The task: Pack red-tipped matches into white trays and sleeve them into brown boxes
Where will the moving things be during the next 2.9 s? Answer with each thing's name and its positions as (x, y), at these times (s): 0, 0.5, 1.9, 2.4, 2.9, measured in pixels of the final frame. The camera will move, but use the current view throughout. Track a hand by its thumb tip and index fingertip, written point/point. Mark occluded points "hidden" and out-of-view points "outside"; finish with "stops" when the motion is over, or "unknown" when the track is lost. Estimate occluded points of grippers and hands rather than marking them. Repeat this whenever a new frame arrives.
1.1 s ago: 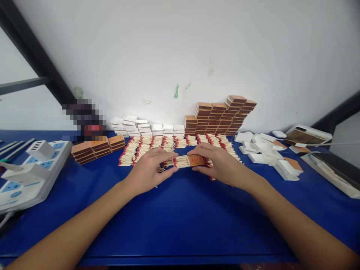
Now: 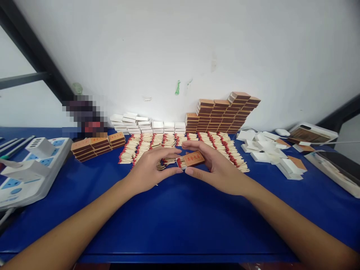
brown matchbox sleeve: (194, 158) (186, 165) (101, 137) stops
left hand: (182, 170)/(182, 154) (185, 178)/(183, 155) (118, 138)/(114, 128) (113, 139)/(111, 127) (114, 142)/(113, 128)
right hand: (186, 169)/(182, 145) (190, 162)/(179, 144) (190, 158)/(185, 141) stops

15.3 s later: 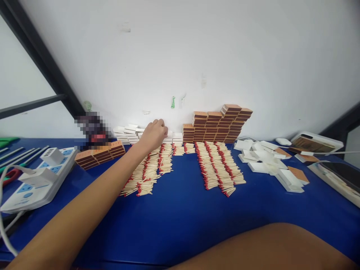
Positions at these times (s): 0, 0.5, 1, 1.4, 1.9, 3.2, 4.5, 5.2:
white matchbox tray: hidden (159, 153) (156, 155) (164, 167) (161, 162) (163, 167) (160, 162) (160, 163)
left hand: (165, 135)/(165, 136) (160, 159)/(160, 150) (156, 161)/(157, 150) (164, 173)/(166, 160) (162, 167)/(163, 155) (162, 173)/(165, 156) (159, 167)/(163, 149) (159, 168)/(163, 150)

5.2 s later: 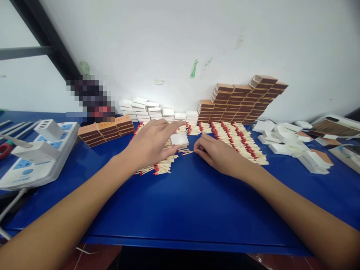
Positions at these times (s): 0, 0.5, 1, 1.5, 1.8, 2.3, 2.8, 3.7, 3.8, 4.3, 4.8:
white matchbox tray: (179, 139) (179, 139) (179, 139) (179, 138) (179, 138) (180, 145) (181, 143) (180, 143) (185, 148) (178, 138) (177, 137)
small bunch of red-tipped matches: (187, 152) (186, 154) (187, 154) (185, 155) (184, 155) (191, 148) (184, 148) (181, 148) (186, 151) hidden hidden
left hand: (178, 145)/(185, 124) (177, 145)/(184, 124) (178, 146)/(183, 125) (178, 144)/(183, 124) (177, 145)/(183, 125) (179, 151)/(186, 133) (180, 149)/(188, 130) (178, 149)/(185, 130) (181, 152)/(189, 132) (175, 143)/(183, 122) (175, 142)/(181, 122)
right hand: (198, 150)/(198, 153) (194, 151)/(194, 155) (197, 152)/(197, 155) (194, 153)/(194, 155) (191, 153)/(192, 157) (199, 146)/(200, 149) (193, 147)/(191, 147) (196, 143)/(196, 146) (194, 144)/(194, 146) (173, 171)/(171, 169) (171, 171)/(174, 173)

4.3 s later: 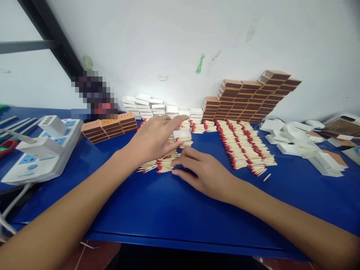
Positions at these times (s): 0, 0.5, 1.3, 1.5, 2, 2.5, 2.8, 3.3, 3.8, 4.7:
white matchbox tray: (182, 136) (180, 135) (181, 139) (181, 139) (182, 139) (182, 139) (182, 139) (182, 140) (194, 151) (192, 153)
pair of red-tipped matches: hidden (169, 173) (181, 172) (183, 172) (194, 170) (193, 167) (191, 166) (193, 168) (194, 151) (192, 155)
left hand: (179, 141)/(187, 119) (178, 140)/(185, 119) (178, 145)/(185, 124) (177, 144)/(185, 123) (179, 145)/(185, 124) (179, 145)/(186, 124) (179, 144)/(186, 123) (179, 146)/(187, 125) (191, 156)/(201, 136) (193, 157)/(201, 136)
right hand: (176, 170)/(174, 168) (174, 170)/(177, 172) (191, 167)/(180, 169) (189, 168)/(177, 173) (196, 164)/(191, 168) (196, 161)/(195, 164) (196, 163)/(194, 166) (198, 163)/(200, 169) (201, 147)/(201, 151) (203, 153)/(202, 156)

